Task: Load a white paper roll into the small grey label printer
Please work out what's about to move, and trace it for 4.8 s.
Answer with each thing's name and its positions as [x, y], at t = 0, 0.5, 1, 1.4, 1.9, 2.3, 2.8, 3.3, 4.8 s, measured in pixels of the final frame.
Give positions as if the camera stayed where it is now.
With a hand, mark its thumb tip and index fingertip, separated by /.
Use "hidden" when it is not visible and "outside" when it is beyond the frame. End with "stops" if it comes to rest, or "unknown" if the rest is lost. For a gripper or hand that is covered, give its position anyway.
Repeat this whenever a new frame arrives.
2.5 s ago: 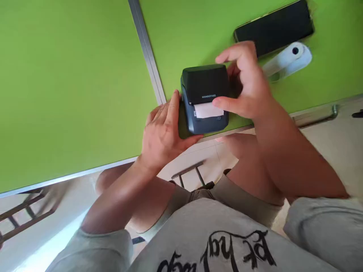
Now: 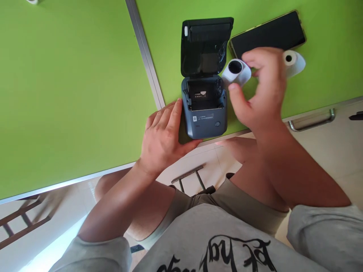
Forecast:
white paper roll with narrow core: [293, 63] [280, 69] [248, 74] [208, 80] [209, 86] [206, 97] [202, 102] [206, 104] [208, 117]
left hand: [203, 140]/[186, 99] [203, 140]/[185, 98] [205, 140]/[184, 98] [204, 140]/[183, 100] [205, 139]/[181, 100] [204, 138]/[185, 98] [202, 139]/[199, 110] [201, 138]/[200, 115] [199, 137]/[197, 109]
right hand: [236, 89]/[242, 60] [262, 80]/[270, 59] unknown

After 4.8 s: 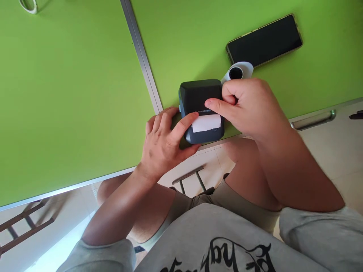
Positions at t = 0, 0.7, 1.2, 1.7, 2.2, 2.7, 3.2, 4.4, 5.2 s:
small grey label printer: [201, 111] [201, 111] [201, 112] [201, 111] [203, 110] [203, 110] [203, 108] [203, 103] [203, 104]
white paper roll with narrow core: [206, 123] [206, 123] [206, 123] [206, 123] [206, 123] [206, 123] [206, 123] [304, 62] [278, 65]
left hand: [197, 141]/[194, 114] [205, 144]/[180, 103] [208, 147]/[179, 104] [208, 148]/[182, 106] [207, 144]/[187, 105] [207, 142]/[183, 104] [208, 142]/[182, 104] [203, 142]/[184, 104] [207, 143]/[180, 105]
right hand: [205, 105]/[236, 108] [211, 98]/[232, 111] [210, 98]/[222, 101] [210, 98]/[218, 94] [208, 104]/[219, 89] [212, 111]/[222, 85] [220, 86]/[217, 84] [291, 58]/[270, 63] [262, 74]/[267, 54]

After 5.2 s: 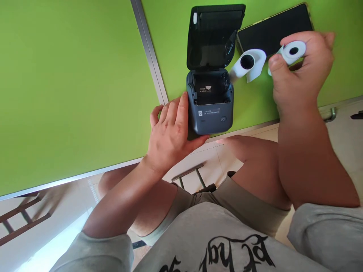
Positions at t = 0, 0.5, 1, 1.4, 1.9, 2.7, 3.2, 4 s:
thin white paper roll with wide black core: [247, 65] [247, 65] [246, 68] [233, 70] [215, 80] [211, 82] [211, 91] [212, 101]
left hand: [213, 135]/[186, 95] [212, 135]/[187, 95] [211, 135]/[187, 95] [211, 134]/[189, 93] [210, 135]/[189, 93] [210, 134]/[189, 93] [209, 133]/[193, 89] [205, 133]/[206, 110]
right hand: [271, 66]/[279, 43] [257, 71]/[284, 21] [230, 81]/[250, 42] [217, 93]/[238, 56] [213, 83]/[215, 79] [213, 84]/[215, 73] [217, 98]/[221, 83] [238, 70]/[236, 40]

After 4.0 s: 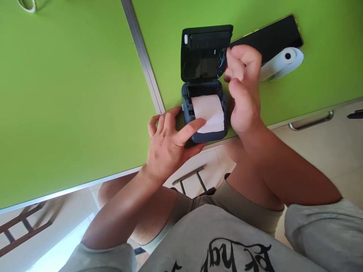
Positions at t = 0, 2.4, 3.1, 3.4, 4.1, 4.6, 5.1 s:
small grey label printer: [205, 104] [206, 109] stops
thin white paper roll with wide black core: [208, 110] [209, 123] stops
left hand: [202, 141]/[202, 119] [180, 88]/[160, 104] [164, 77]/[154, 97] [158, 86]/[161, 85] unknown
right hand: [229, 87]/[227, 56] [210, 96]/[206, 87] [210, 96]/[205, 88] [210, 97]/[203, 89] [208, 95]/[203, 86] [210, 95]/[204, 86] [224, 80]/[206, 85]

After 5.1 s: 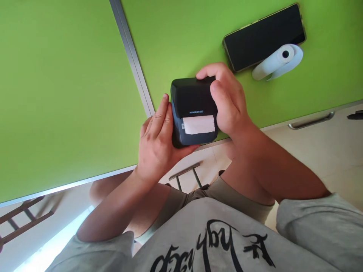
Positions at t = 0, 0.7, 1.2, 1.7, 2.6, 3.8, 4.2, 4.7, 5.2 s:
thin white paper roll with wide black core: [199, 125] [199, 125] [199, 125] [194, 109] hidden [232, 86] stops
white paper roll with narrow core: [278, 61] [278, 61] [278, 61] [278, 61] [278, 61] [274, 65] [267, 65] [188, 101] [195, 112]
left hand: [201, 147]/[179, 100] [201, 146]/[178, 99] [206, 147]/[177, 100] [205, 147]/[177, 100] [202, 144]/[173, 103] [199, 143]/[174, 103] [199, 143]/[173, 102] [200, 142]/[174, 103] [195, 141]/[189, 121]
right hand: [212, 82]/[195, 86] [209, 89]/[208, 85] [214, 79]/[222, 77] [200, 100]/[201, 99] unknown

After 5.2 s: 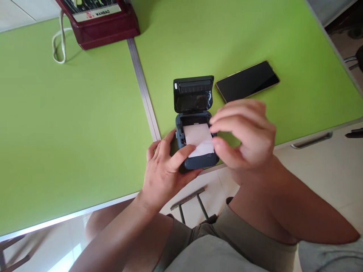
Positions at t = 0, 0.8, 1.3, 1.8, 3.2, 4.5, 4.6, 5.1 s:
small grey label printer: [197, 131] [198, 140] [196, 138] [197, 140] [197, 140] [198, 135] [200, 131] [199, 131]
white paper roll with narrow core: [198, 138] [200, 149] [200, 149] [200, 149] [200, 149] [200, 149] [200, 149] [198, 131]
black smartphone: [247, 82] [247, 82] [247, 82] [244, 84] [249, 94] stops
left hand: [199, 164]/[193, 146] [198, 163]/[196, 140] [198, 161]/[196, 139] [198, 162]/[197, 139] [206, 168]/[183, 130] [205, 167]/[181, 128] [205, 167]/[180, 127] [207, 169]/[179, 129]
right hand: [208, 137]/[208, 135] [202, 127]/[199, 115] [260, 85]/[251, 56] [235, 66]/[234, 72] [208, 139]/[207, 143] [213, 101]/[212, 103] [204, 113]/[199, 110] [205, 131]/[195, 120]

